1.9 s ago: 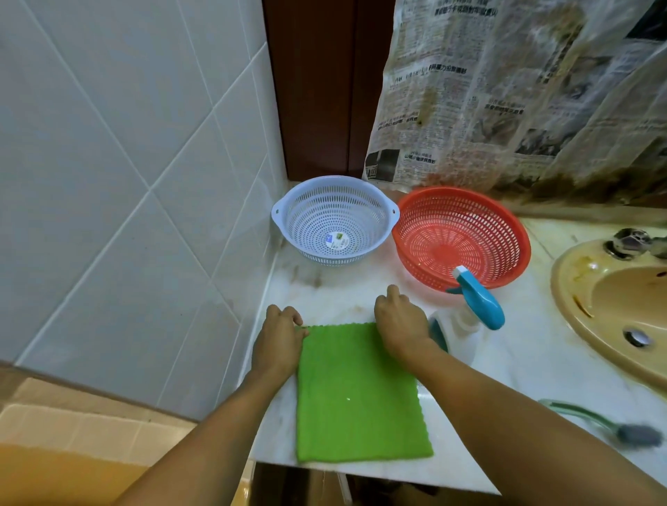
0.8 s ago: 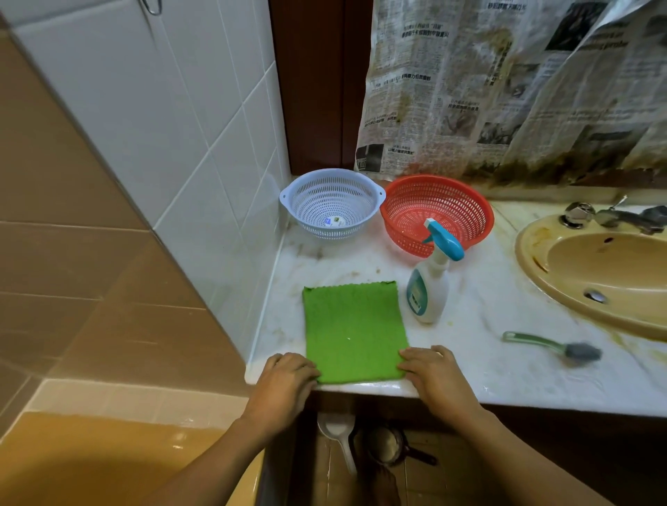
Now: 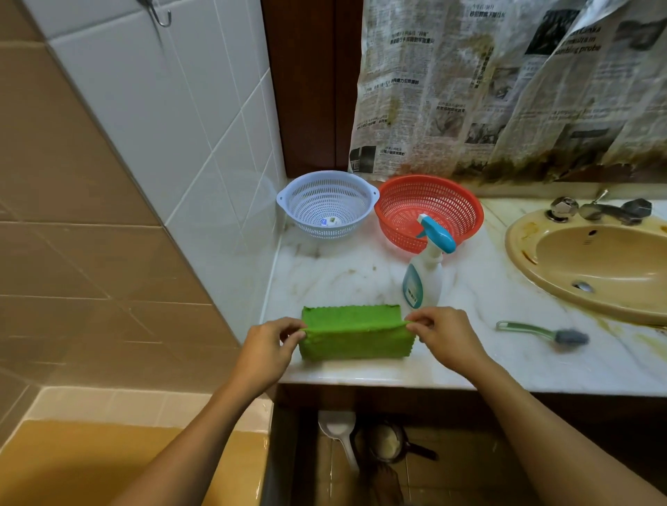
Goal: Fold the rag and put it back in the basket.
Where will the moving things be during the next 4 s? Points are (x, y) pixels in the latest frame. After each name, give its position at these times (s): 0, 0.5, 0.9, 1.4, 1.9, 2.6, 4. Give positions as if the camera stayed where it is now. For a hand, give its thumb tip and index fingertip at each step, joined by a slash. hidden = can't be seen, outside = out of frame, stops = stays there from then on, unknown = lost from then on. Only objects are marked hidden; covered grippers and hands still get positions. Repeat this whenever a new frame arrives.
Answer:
green rag: (354, 333) (352, 327) (351, 328) (354, 331) (365, 340) (336, 340) (338, 341)
left hand: (302, 334)/(306, 331) (304, 307)/(306, 305) (304, 311)/(305, 308) (315, 348)/(306, 330) (324, 353)/(321, 327) (335, 298)/(332, 316) (327, 345)/(309, 356)
right hand: (409, 325)/(407, 321) (398, 300)/(390, 302) (399, 304)/(397, 309) (391, 341)/(403, 344) (410, 347)/(417, 352) (343, 347)/(339, 328) (360, 340)/(361, 327)

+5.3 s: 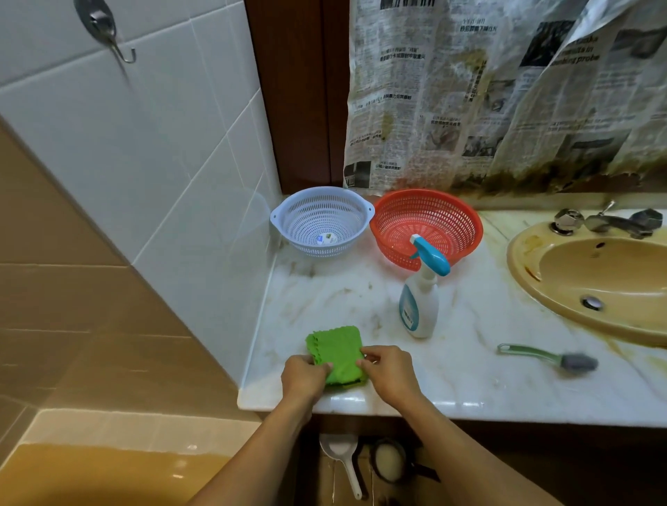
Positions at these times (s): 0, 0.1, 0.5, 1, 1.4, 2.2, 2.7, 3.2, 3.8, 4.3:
green rag: (338, 355) (339, 352) (341, 349) (326, 332) (301, 309) (303, 310) (303, 308) (304, 305) (299, 231) (300, 213)
white spray bottle with teal trigger: (421, 293) (421, 293) (421, 293) (402, 280) (375, 203) (332, 210) (332, 220) (329, 223) (328, 217) (328, 217)
left hand: (331, 367)/(328, 370) (331, 360)/(322, 358) (330, 356)/(327, 359) (309, 335)/(309, 335) (284, 314)/(285, 310) (286, 313)/(281, 309) (287, 312)/(288, 305) (285, 309)/(286, 297) (285, 228)/(284, 220) (289, 215)/(289, 210)
right hand: (358, 361)/(361, 349) (368, 353)/(371, 341) (424, 320)/(448, 299) (398, 296)/(411, 279) (364, 220)/(380, 212) (333, 216)/(343, 202) (327, 237)/(336, 215) (336, 227)/(344, 215) (339, 211)/(349, 199) (315, 219)/(316, 227)

